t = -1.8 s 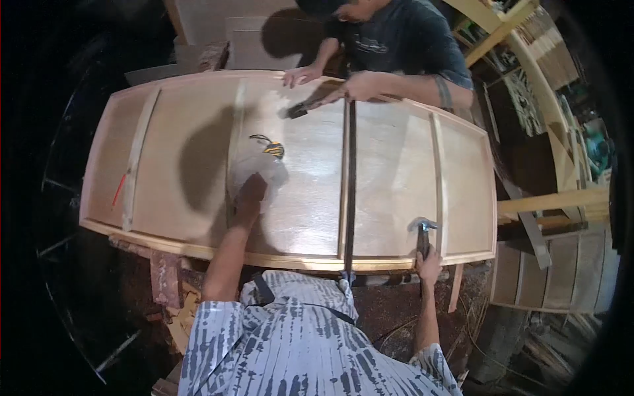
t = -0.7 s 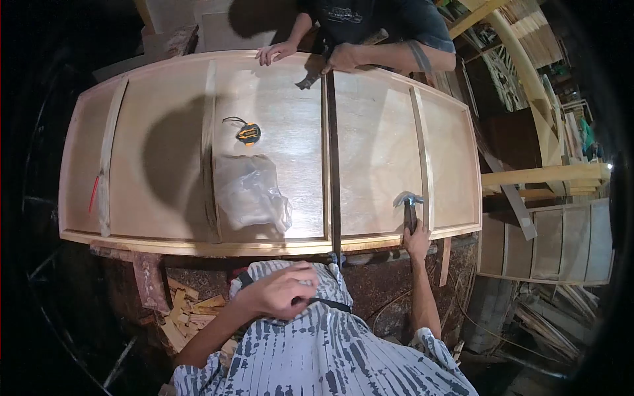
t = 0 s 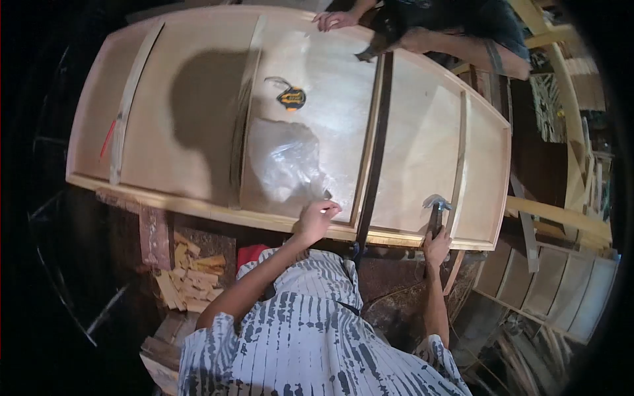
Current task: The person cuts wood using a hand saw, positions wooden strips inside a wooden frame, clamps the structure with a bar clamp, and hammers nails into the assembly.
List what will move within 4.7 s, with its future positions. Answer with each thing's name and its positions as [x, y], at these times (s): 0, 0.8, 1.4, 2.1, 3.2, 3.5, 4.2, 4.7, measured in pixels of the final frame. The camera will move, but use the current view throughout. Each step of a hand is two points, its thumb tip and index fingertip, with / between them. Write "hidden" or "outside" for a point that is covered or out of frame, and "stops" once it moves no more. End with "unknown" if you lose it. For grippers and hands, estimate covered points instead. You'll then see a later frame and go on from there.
claw hammer with shiny head and dark handle: [436, 220] [391, 190] [355, 181] [348, 175] [350, 152] [363, 159] [345, 146] [353, 153]
left hand: [336, 209]/[337, 209] [335, 222]/[331, 216] [335, 220]/[329, 218] [337, 212]/[332, 214] [342, 220]/[342, 221] [329, 213]/[324, 209] [252, 189]/[238, 177] [247, 192]/[239, 177]
right hand: [431, 232]/[443, 225] [405, 198]/[401, 190] [367, 183]/[367, 177] [358, 182]/[354, 178] [355, 158]/[356, 158] [367, 158]/[367, 159] [350, 151]/[355, 148] [350, 171]/[360, 169]

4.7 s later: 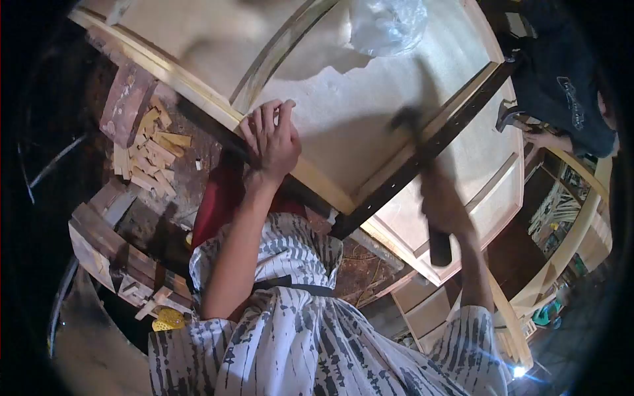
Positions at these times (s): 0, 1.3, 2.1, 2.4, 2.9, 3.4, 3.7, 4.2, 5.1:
claw hammer with shiny head and dark handle: [428, 173] [415, 169] [410, 213] [392, 224] [393, 219] [398, 225] [399, 239] stops
light wooden strip: [282, 42] [282, 42] [282, 42] [351, 6] outside [317, 8] [327, 10] [333, 21] [343, 23]
left hand: [289, 124]/[292, 103] [289, 126]/[293, 106] [297, 157]/[300, 137] [270, 85]/[253, 55] [240, 70]/[236, 48] [235, 83]/[234, 54] [214, 125]/[226, 90] [229, 125]/[242, 83] [298, 78]/[304, 37]
right hand: [412, 183]/[417, 184] [413, 174]/[419, 183] [405, 240]/[427, 227] [387, 252]/[406, 246] [387, 241]/[403, 241] [391, 245]/[408, 246] [368, 242]/[385, 241] [331, 249]/[329, 247] [329, 252]/[325, 255]

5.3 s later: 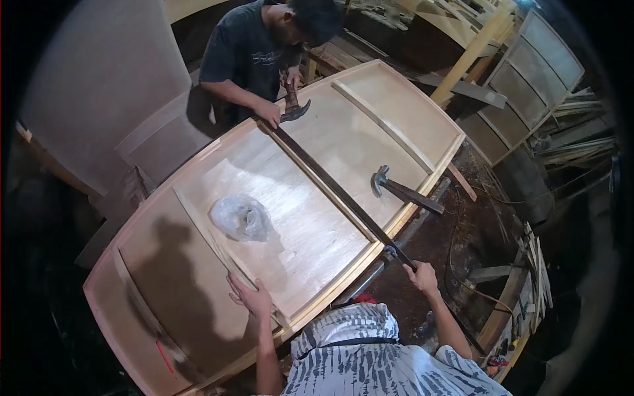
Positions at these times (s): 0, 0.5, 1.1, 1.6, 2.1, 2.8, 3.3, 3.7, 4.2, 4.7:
light wooden strip: [220, 255] [216, 253] [211, 246] [210, 246] [212, 249] [213, 255] [216, 255] [212, 253] stops

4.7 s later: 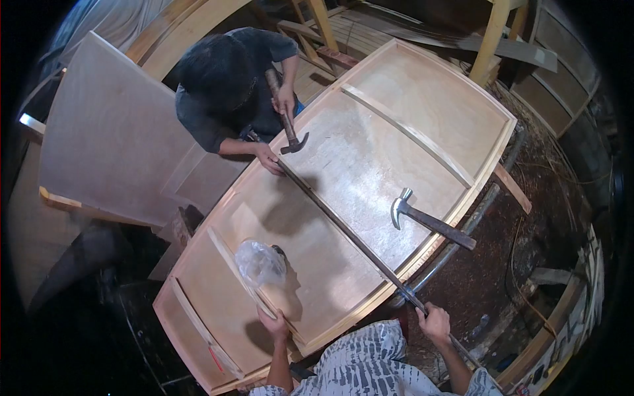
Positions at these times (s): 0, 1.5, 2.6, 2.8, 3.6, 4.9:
long dark bar clamp: [357, 241] [357, 241] [357, 241] [357, 241] [354, 242] [335, 256]
light wooden strip: [248, 283] [245, 284] [244, 281] [249, 280] [255, 288] [259, 293]
right hand: [419, 310]/[426, 313] [419, 310]/[425, 312] [416, 311]/[421, 310] [414, 312]/[418, 310] [416, 315]/[419, 319] [407, 343]/[413, 349]

